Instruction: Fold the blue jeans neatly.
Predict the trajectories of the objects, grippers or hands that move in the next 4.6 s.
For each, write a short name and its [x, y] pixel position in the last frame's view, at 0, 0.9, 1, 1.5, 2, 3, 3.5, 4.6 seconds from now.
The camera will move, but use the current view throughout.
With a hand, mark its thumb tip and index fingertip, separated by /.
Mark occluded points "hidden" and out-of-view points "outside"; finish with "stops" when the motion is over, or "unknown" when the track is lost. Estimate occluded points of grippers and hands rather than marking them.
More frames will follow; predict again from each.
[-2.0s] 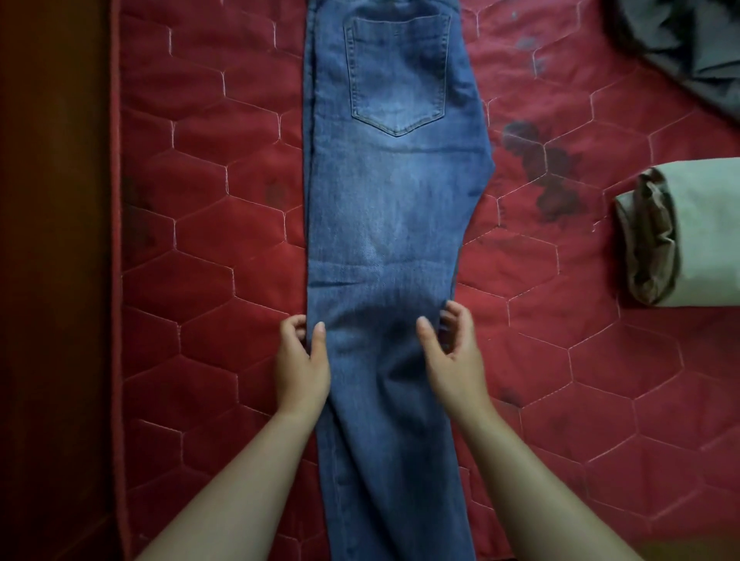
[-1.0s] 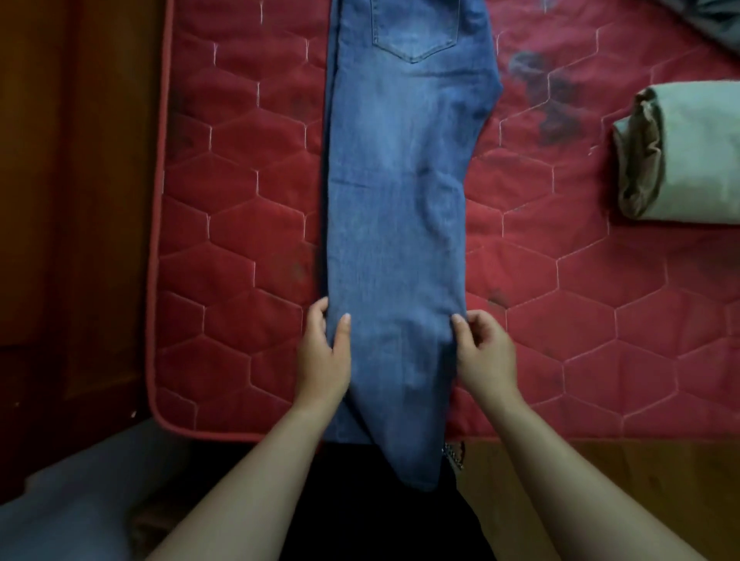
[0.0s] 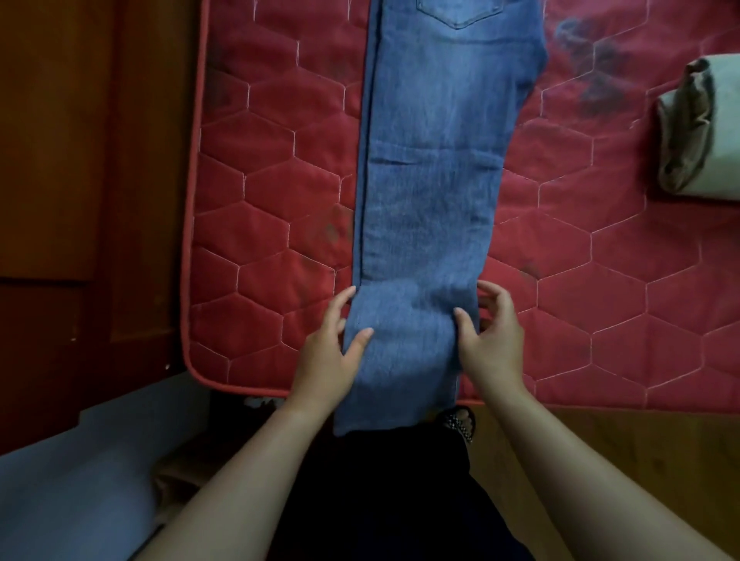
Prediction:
blue jeans: [430, 174] outside outside [454, 26] [458, 60] [460, 54] [463, 54] [461, 5]
left hand: [374, 331]/[356, 284] outside outside [417, 79]/[388, 42] [416, 156]/[393, 150] [435, 109]/[398, 80] [431, 81]/[396, 49] [444, 45]/[410, 8]
right hand: [457, 310]/[471, 285] outside outside [488, 81]/[524, 38] [481, 111]/[495, 117] [501, 155]/[526, 132] [501, 100]/[522, 83] [497, 49]/[519, 30]

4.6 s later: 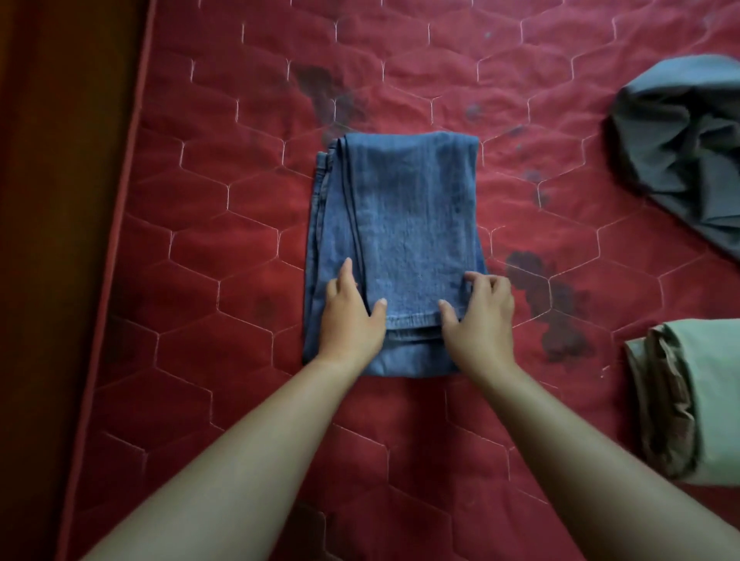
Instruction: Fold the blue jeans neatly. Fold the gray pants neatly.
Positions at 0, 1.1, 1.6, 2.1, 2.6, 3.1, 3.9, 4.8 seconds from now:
blue jeans: [399, 254] [402, 252] [400, 275] [418, 348] [410, 340] [414, 340] [501, 384] outside
left hand: [383, 298]/[343, 254] [358, 384]/[369, 348] [354, 385]/[361, 361] [351, 327]/[347, 300] [398, 355]/[394, 310] [386, 340]/[370, 299] [512, 398]/[468, 320] outside
right hand: [443, 302]/[465, 277] [429, 391]/[419, 353] [454, 389]/[443, 362] [497, 325]/[501, 284] [410, 326]/[408, 286] [447, 318]/[463, 281] [612, 401]/[665, 349] outside

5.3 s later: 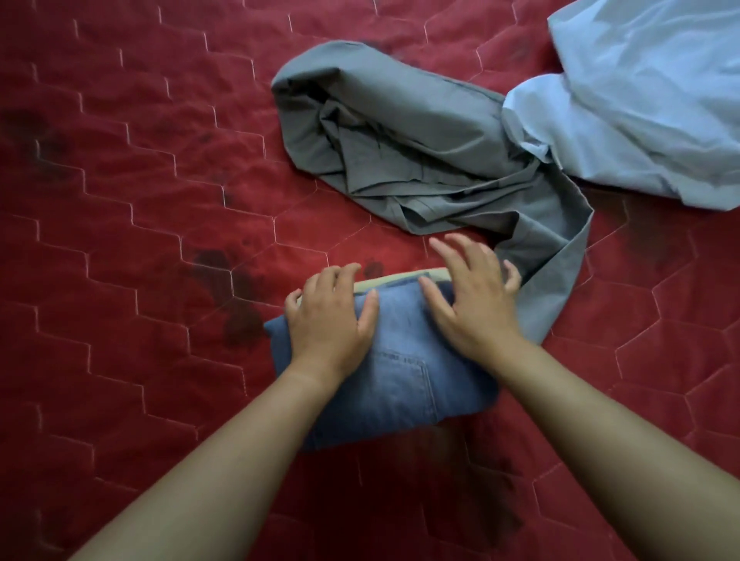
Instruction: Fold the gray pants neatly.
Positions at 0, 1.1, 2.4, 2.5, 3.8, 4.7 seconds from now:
gray pants: [434, 156] [417, 184] hidden hidden hidden [30, 334]
left hand: [371, 288]/[357, 265] [338, 201]/[336, 202] unknown
right hand: [422, 277]/[432, 241] [469, 220]/[470, 213] unknown

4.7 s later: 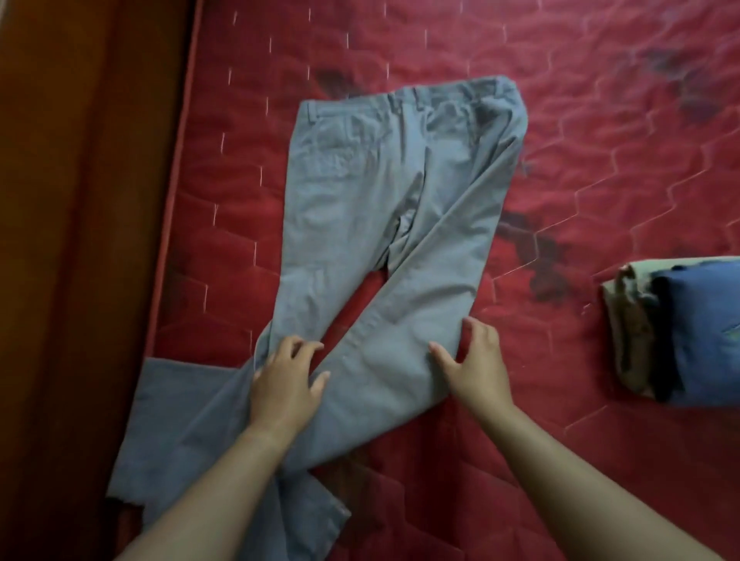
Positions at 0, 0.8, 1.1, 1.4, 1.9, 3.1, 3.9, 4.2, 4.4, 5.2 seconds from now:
gray pants: [376, 260] [380, 276] [399, 266] [403, 262] [430, 275] [559, 440] [526, 400] [473, 347] [449, 328] [459, 348]
left hand: [330, 370]/[321, 342] [365, 432]/[369, 413] [519, 488]/[512, 446] [437, 440]/[436, 418] [446, 421]/[441, 396] outside outside [411, 519]/[384, 494] [388, 452]/[342, 445] [342, 480]/[339, 462]
right hand: [432, 345]/[461, 318] [504, 391]/[518, 364] [571, 405]/[573, 383] [478, 413]/[491, 404] [605, 449]/[609, 447] outside outside [497, 528]/[497, 488] [433, 492]/[436, 458] [474, 501]/[482, 478]

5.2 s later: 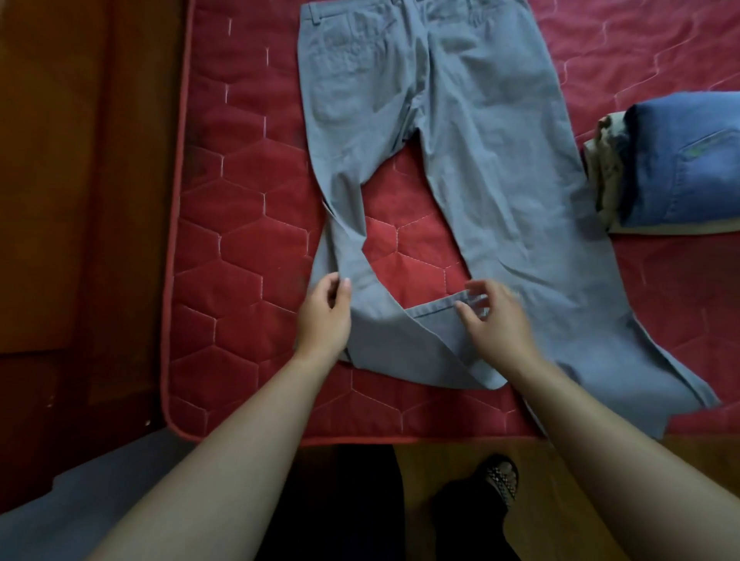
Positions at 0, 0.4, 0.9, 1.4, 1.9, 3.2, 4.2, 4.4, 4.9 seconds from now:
gray pants: [445, 162] [439, 158] [438, 148] [428, 150] [421, 139] [426, 149] [421, 163] [429, 167] [435, 176]
left hand: [346, 281]/[343, 276] [328, 320]/[314, 303] [350, 256]/[328, 255] [218, 278]/[215, 259] [245, 284]/[248, 259] [192, 372]/[200, 355] [298, 251]/[299, 242] [292, 294]/[273, 277] [312, 319]/[303, 320]
right hand: [457, 303]/[465, 289] [381, 325]/[392, 330] [402, 314]/[393, 291] [367, 247]/[377, 241] [302, 244]/[311, 232] [369, 284]/[377, 271] [436, 225]/[445, 209] [392, 253]/[410, 239] [376, 323]/[402, 302]

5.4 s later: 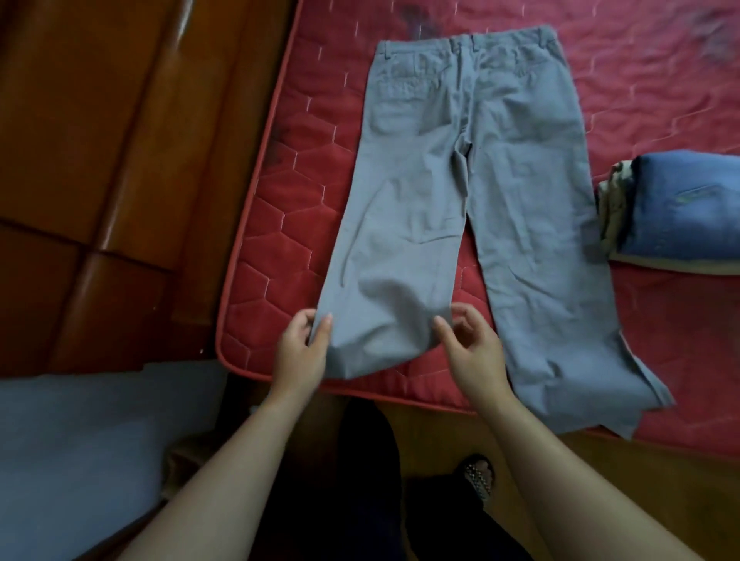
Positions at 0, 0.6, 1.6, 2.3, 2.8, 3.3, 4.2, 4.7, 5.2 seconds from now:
gray pants: [468, 208] [486, 234] [466, 191] [464, 116] [460, 141] [463, 132] [412, 156] [407, 171] [401, 195]
left hand: [330, 317]/[332, 321] [370, 344]/[363, 314] [421, 127]/[414, 120] [400, 47]/[398, 36] [434, 150]/[429, 127] [407, 178]/[403, 162] [409, 157]/[397, 157] [379, 214]/[371, 206] [388, 261]/[382, 268]
right hand: [434, 321]/[439, 314] [478, 348]/[500, 308] [484, 137]/[496, 135] [565, 35]/[567, 30] [556, 145]/[596, 135] [550, 97]/[547, 98] [513, 208]/[507, 201] [424, 233]/[431, 226] [458, 275]/[464, 274]

